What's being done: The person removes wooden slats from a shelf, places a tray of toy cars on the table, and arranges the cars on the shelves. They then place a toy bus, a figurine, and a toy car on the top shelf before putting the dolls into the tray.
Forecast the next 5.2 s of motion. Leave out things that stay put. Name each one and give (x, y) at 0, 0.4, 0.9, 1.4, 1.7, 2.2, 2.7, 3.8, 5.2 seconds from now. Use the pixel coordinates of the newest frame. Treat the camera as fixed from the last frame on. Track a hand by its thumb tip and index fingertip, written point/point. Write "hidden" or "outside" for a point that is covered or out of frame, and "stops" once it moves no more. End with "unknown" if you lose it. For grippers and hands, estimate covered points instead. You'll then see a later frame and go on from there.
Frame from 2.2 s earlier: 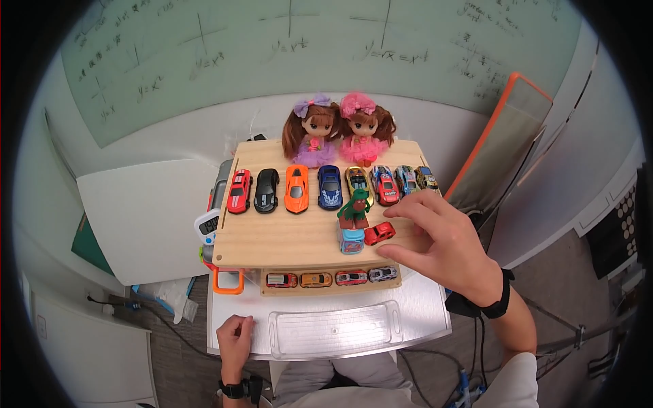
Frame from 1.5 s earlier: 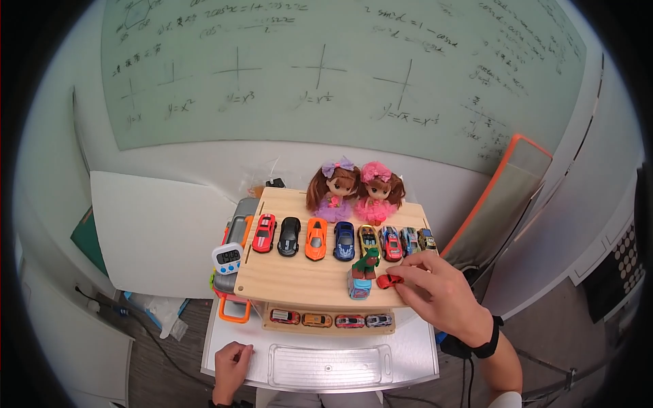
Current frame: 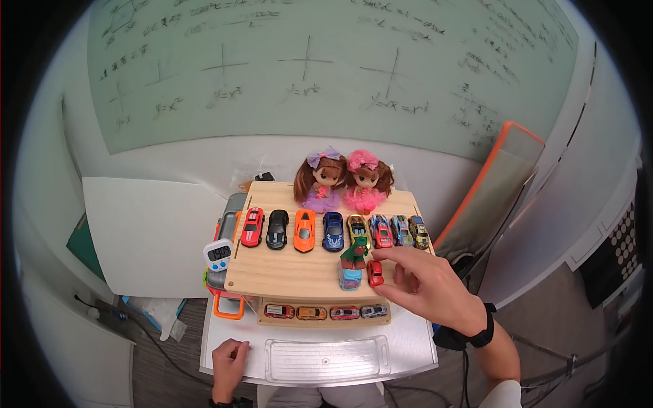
left hand: (246, 345)/(245, 349) (245, 344)/(246, 349) (241, 349)/(238, 349) (257, 349)/(256, 360) (263, 348)/(257, 357) stops
right hand: (379, 289)/(377, 252) (373, 292)/(373, 253) (376, 291)/(379, 251) (421, 337)/(414, 332) (398, 338)/(393, 333) (397, 345)/(391, 341) stops

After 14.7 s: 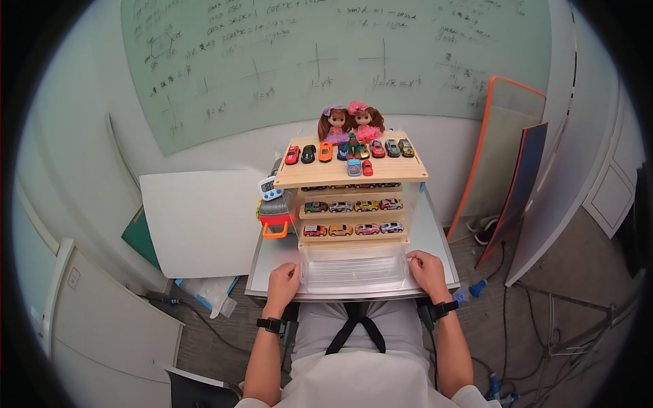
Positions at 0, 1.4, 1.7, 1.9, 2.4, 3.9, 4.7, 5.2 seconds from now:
left hand: (299, 266)/(294, 273) (292, 247)/(293, 263) stops
right hand: (414, 260)/(409, 257) (414, 259)/(409, 256) (414, 259)/(409, 256) (414, 259)/(409, 256) (414, 259)/(408, 256) (414, 258)/(409, 255) (391, 229)/(390, 221) (384, 232)/(388, 221)

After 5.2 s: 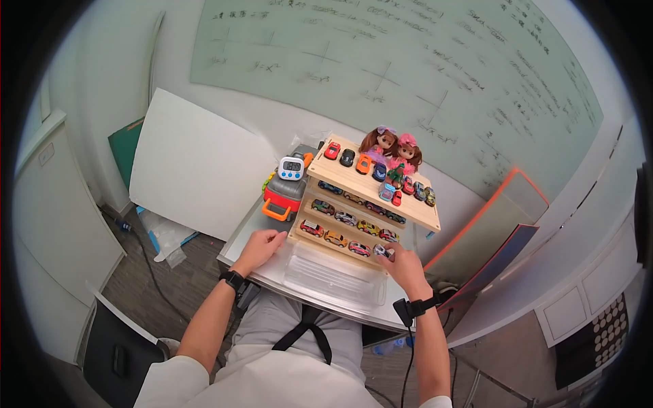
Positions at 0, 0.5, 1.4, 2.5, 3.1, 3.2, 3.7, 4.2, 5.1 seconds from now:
white and blue toy car: (384, 252) (306, 265) stops
pink and white toy car: (360, 249) (360, 249) (361, 250) (327, 274) stops
orange-yellow toy car: (336, 239) (336, 239) (336, 239) (336, 238) (339, 255) (346, 273) (351, 283) stops
red and white toy van: (311, 228) (311, 228) (311, 228) (311, 228) (311, 228) (311, 228) (311, 228) (312, 228) (299, 273)
right hand: (378, 259)/(385, 250) (307, 270)/(310, 260) (360, 253)/(364, 247) (336, 245)/(338, 236) (342, 264)/(348, 253) (348, 279)/(353, 269) (349, 270)/(349, 268) (312, 235)/(315, 223) (309, 263)/(309, 253)

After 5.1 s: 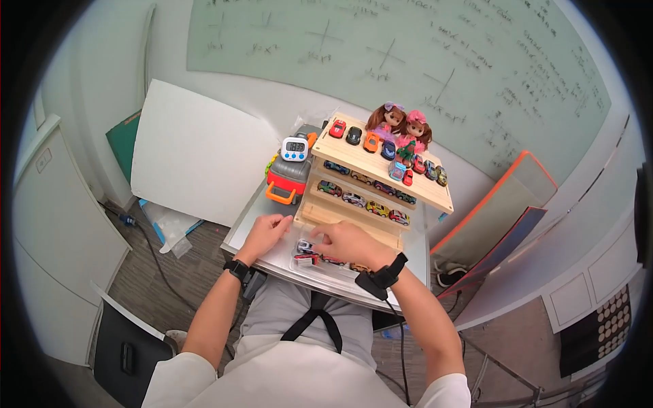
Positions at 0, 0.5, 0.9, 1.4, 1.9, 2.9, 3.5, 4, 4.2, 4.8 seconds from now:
white, yellow and pink toy car: (399, 217) (399, 217) (401, 218) (333, 264) stops
yellow toy race car: (377, 209) (377, 209) (377, 209) (377, 209) (377, 209) (379, 217) (371, 277) stops
white and purple toy race car: (354, 200) (354, 200) (354, 200) (354, 200) (354, 200) (354, 200) (354, 200) (356, 202) (349, 213) (312, 265)
right hand: (317, 248)/(316, 238) (397, 215)/(399, 211) (401, 219)/(402, 218) (329, 271)/(336, 262) (311, 263)/(319, 255) (369, 226)/(379, 220) (357, 253)/(360, 248) (355, 209)/(361, 198) (350, 219)/(356, 211) (318, 242)/(322, 241)

